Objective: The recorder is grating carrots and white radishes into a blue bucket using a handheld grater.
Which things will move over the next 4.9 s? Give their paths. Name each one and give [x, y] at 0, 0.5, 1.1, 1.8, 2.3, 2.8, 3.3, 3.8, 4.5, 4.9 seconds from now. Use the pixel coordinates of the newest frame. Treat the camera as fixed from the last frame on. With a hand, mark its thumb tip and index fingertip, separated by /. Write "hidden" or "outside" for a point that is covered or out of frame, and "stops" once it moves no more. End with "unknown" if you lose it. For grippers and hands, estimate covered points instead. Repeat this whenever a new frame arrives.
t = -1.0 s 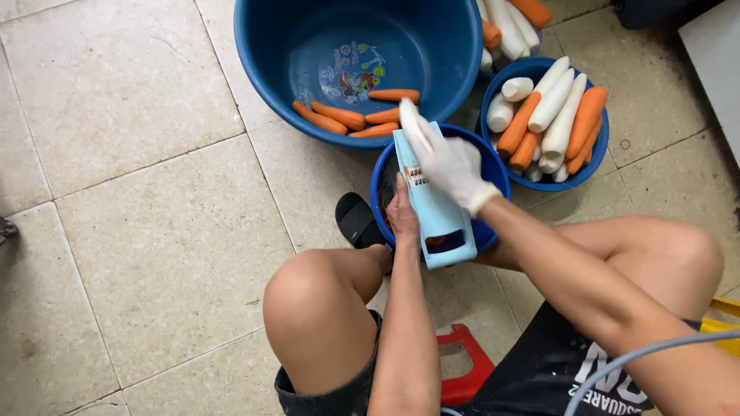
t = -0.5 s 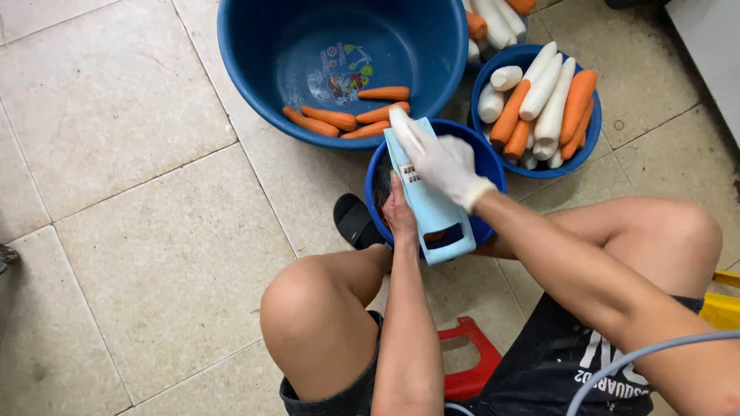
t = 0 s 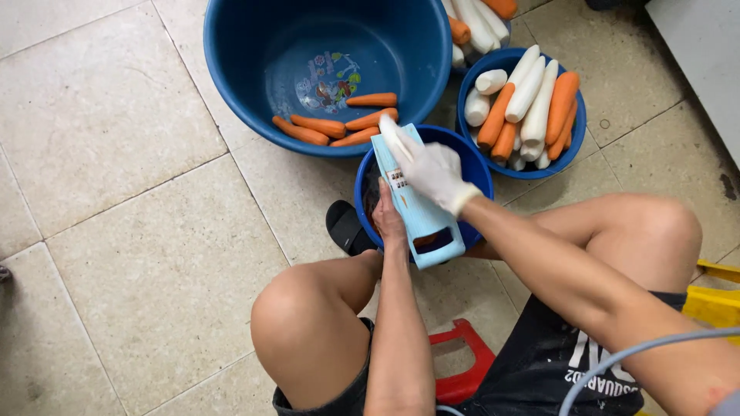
peeled white radish: [395, 140] [393, 130] [410, 183] [419, 212] [416, 198] [431, 191] [423, 199] [417, 193] [413, 184] [420, 205]
right hand: [404, 154]/[388, 125] [400, 145]/[385, 112] [414, 196]/[401, 174] [430, 225]/[412, 199] [410, 207]/[422, 184] [427, 208]/[441, 198] [429, 215]/[426, 191] [427, 204]/[420, 180] [417, 198]/[410, 171] [427, 217]/[421, 193]

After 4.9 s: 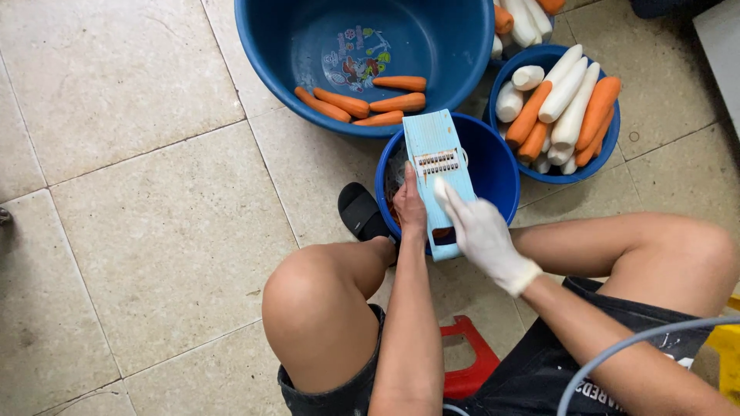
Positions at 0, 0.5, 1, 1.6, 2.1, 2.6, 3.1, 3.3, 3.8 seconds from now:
peeled white radish: [444, 196] [432, 174] [429, 146] [424, 108] [428, 113] [427, 118] [423, 110] [453, 205] [441, 166]
light blue handheld grater: [442, 183] [436, 185] [441, 185] [441, 186] [440, 188] [442, 188] [441, 189] [444, 191] [441, 164]
left hand: [406, 164]/[429, 168] [405, 168]/[427, 174] [407, 168]/[428, 172] [406, 166]/[428, 174] [406, 168]/[426, 174] [408, 170]/[428, 178] [405, 169]/[425, 176] [408, 168]/[429, 170] [409, 161]/[427, 147]
right hand: [450, 210]/[447, 185] [440, 191]/[432, 165] [432, 156]/[425, 138] [425, 117]/[422, 108] [426, 109]/[426, 107] [427, 115]/[423, 114] [422, 107]/[419, 102] [465, 215]/[448, 193] [441, 167]/[440, 154]

